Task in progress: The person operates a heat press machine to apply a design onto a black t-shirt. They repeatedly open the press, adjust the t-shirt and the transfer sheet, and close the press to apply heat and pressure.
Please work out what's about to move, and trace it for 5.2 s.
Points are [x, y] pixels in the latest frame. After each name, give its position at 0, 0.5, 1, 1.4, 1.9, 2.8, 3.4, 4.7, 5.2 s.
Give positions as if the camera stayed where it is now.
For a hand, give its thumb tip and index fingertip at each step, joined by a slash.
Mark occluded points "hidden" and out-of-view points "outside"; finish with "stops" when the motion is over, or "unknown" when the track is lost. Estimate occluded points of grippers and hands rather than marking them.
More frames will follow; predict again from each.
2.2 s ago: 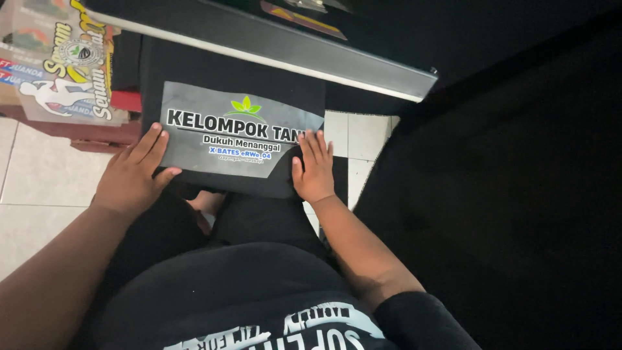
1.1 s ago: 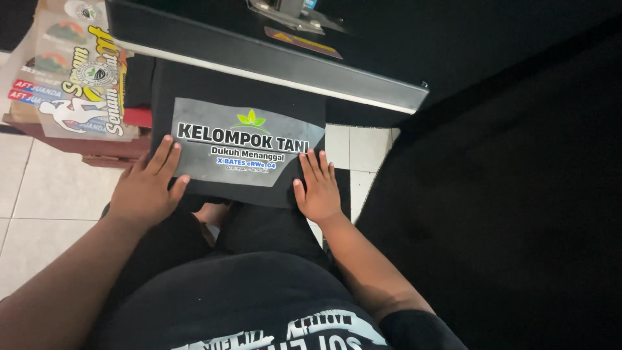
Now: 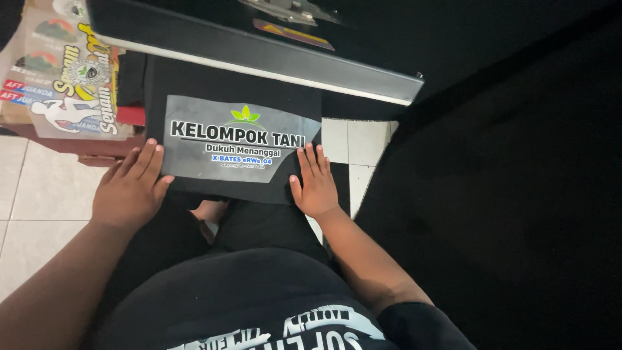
heat press upper platen with handle: [260, 44] [260, 44] [273, 87] [270, 73] [248, 84] [253, 97] [245, 91] stops
Kelompok Tani transfer sheet: [239, 140] [247, 159] [247, 159] [247, 159] hidden hidden hidden hidden hidden
left hand: [169, 179]/[159, 148] [139, 159]/[125, 134] [145, 12]/[136, 72] [187, 29]/[121, 41] [172, 109]/[130, 114] [184, 148]/[153, 122] [217, 123]/[201, 88] [225, 121]/[205, 89] [226, 124]/[206, 89]
right hand: [293, 177]/[300, 151] [326, 171]/[332, 155] [393, 96]/[389, 111] [376, 90]/[376, 111] [349, 146]/[358, 157] [332, 170]/[342, 165] [285, 134]/[299, 103] [281, 134]/[290, 104] [289, 135]/[308, 96]

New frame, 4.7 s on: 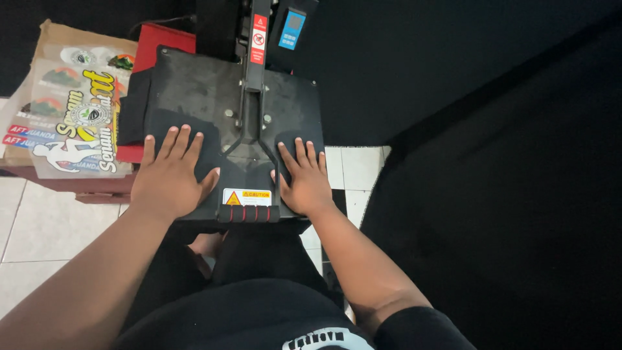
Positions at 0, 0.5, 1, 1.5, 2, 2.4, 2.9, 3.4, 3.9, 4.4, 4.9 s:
left hand: [217, 164]/[198, 135] [219, 167]/[199, 135] [222, 170]/[198, 134] [219, 170]/[207, 138] [221, 170]/[212, 132] [220, 166]/[211, 139] [215, 163]/[189, 133] [221, 169]/[216, 142] [211, 159]/[173, 129] [225, 170]/[216, 142] [216, 160]/[189, 117]
right hand: [273, 173]/[280, 144] [281, 174]/[296, 137] [277, 175]/[286, 143] [277, 174]/[280, 146] [280, 173]/[292, 136] [277, 173]/[283, 144] [281, 173]/[289, 145] [275, 175]/[279, 145] [282, 168]/[301, 143] [274, 174]/[279, 147] [283, 169]/[303, 132]

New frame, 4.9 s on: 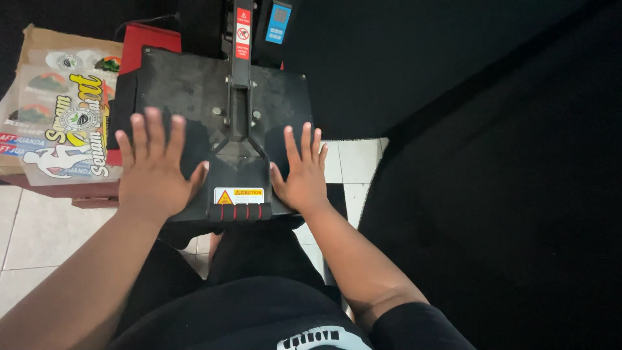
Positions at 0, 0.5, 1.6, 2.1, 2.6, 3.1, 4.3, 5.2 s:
left hand: [203, 159]/[172, 116] [214, 168]/[191, 130] [211, 168]/[197, 134] [204, 163]/[187, 120] [207, 166]/[190, 122] [211, 168]/[200, 136] stops
right hand: [272, 165]/[292, 127] [264, 168]/[274, 136] [269, 168]/[273, 137] [271, 166]/[284, 129] [271, 165]/[282, 129] [269, 166]/[271, 140] [271, 166]/[279, 133] [268, 165]/[272, 139]

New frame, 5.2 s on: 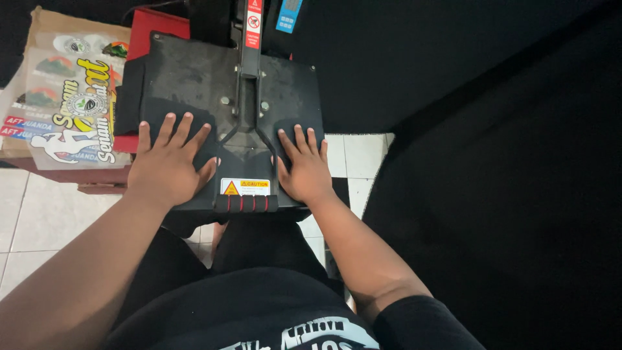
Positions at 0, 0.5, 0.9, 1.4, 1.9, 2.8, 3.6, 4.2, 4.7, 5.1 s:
left hand: [217, 155]/[207, 126] [218, 157]/[207, 126] [217, 156]/[206, 128] [213, 187]/[193, 150] [222, 155]/[203, 122] [196, 153]/[168, 128] [213, 167]/[189, 136] [212, 166]/[187, 133] stops
right hand: [276, 158]/[280, 131] [276, 159]/[287, 126] [277, 159]/[282, 132] [283, 189]/[290, 161] [268, 159]/[282, 129] [267, 160]/[278, 129] [271, 157]/[282, 130] [280, 177]/[293, 146] [283, 195]/[296, 165] [281, 161]/[289, 134]

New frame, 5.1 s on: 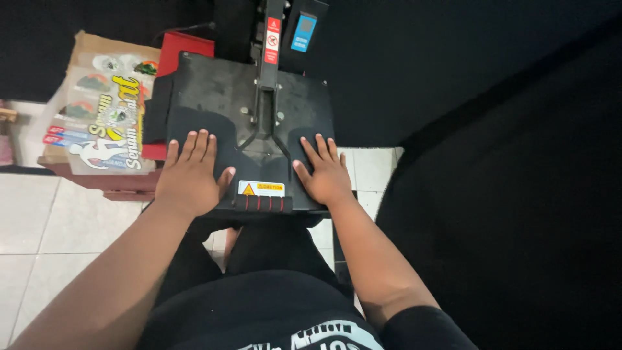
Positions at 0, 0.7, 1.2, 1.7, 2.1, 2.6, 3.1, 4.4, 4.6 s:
heat press upper platen with handle: [253, 131] [257, 133] [250, 130] [237, 132] [239, 135] [241, 133] [252, 137] [263, 136] [267, 126]
left hand: [231, 168]/[209, 138] [144, 196]/[144, 205] [234, 161]/[221, 134] [229, 157]/[217, 131] [223, 167]/[209, 139] [221, 171]/[208, 141] [227, 171]/[212, 140] [172, 177]/[191, 167] [165, 145]/[181, 143]
right hand: [296, 164]/[304, 139] [298, 160]/[306, 138] [296, 162]/[303, 141] [232, 215]/[252, 200] [243, 209]/[256, 198] [243, 210]/[256, 197] [331, 190]/[334, 178] [355, 191]/[347, 193] [360, 167]/[349, 167]

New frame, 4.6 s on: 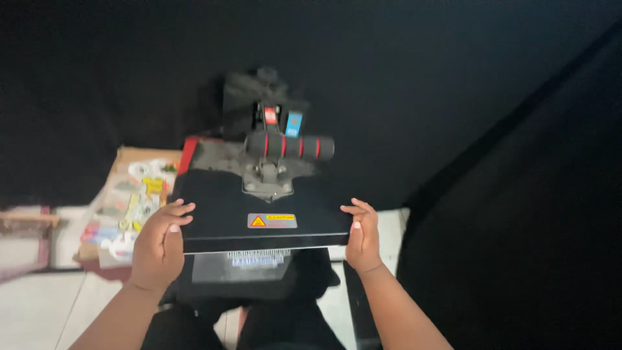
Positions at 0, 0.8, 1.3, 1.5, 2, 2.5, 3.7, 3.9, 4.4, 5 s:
heat press upper platen with handle: [264, 194] [266, 143] [269, 167] stops
Kelompok Tani transfer sheet: [241, 262] [241, 262] [256, 242] [243, 251] [266, 235] [263, 215] [261, 205] [260, 204] [261, 206] [259, 211]
black t-shirt: [255, 282] [255, 282] [255, 282] [255, 282] [255, 282] [255, 282] [255, 282] [255, 282] [255, 282] [257, 250]
left hand: [174, 223]/[189, 220] [157, 135]/[171, 130] [218, 277]/[206, 251] [222, 282]/[203, 253] [216, 250]/[209, 235] [236, 244]/[229, 222] [231, 235]/[222, 214] [231, 236]/[219, 213] [231, 237]/[214, 208] [174, 251]/[176, 245]
right hand: [359, 222]/[349, 224] [385, 149]/[378, 145] [299, 235]/[311, 218] [291, 266]/[283, 245] [323, 226]/[354, 197] [299, 232]/[302, 213] [298, 227]/[303, 206] [298, 227]/[305, 206] [298, 228]/[305, 204] [341, 229]/[332, 237]

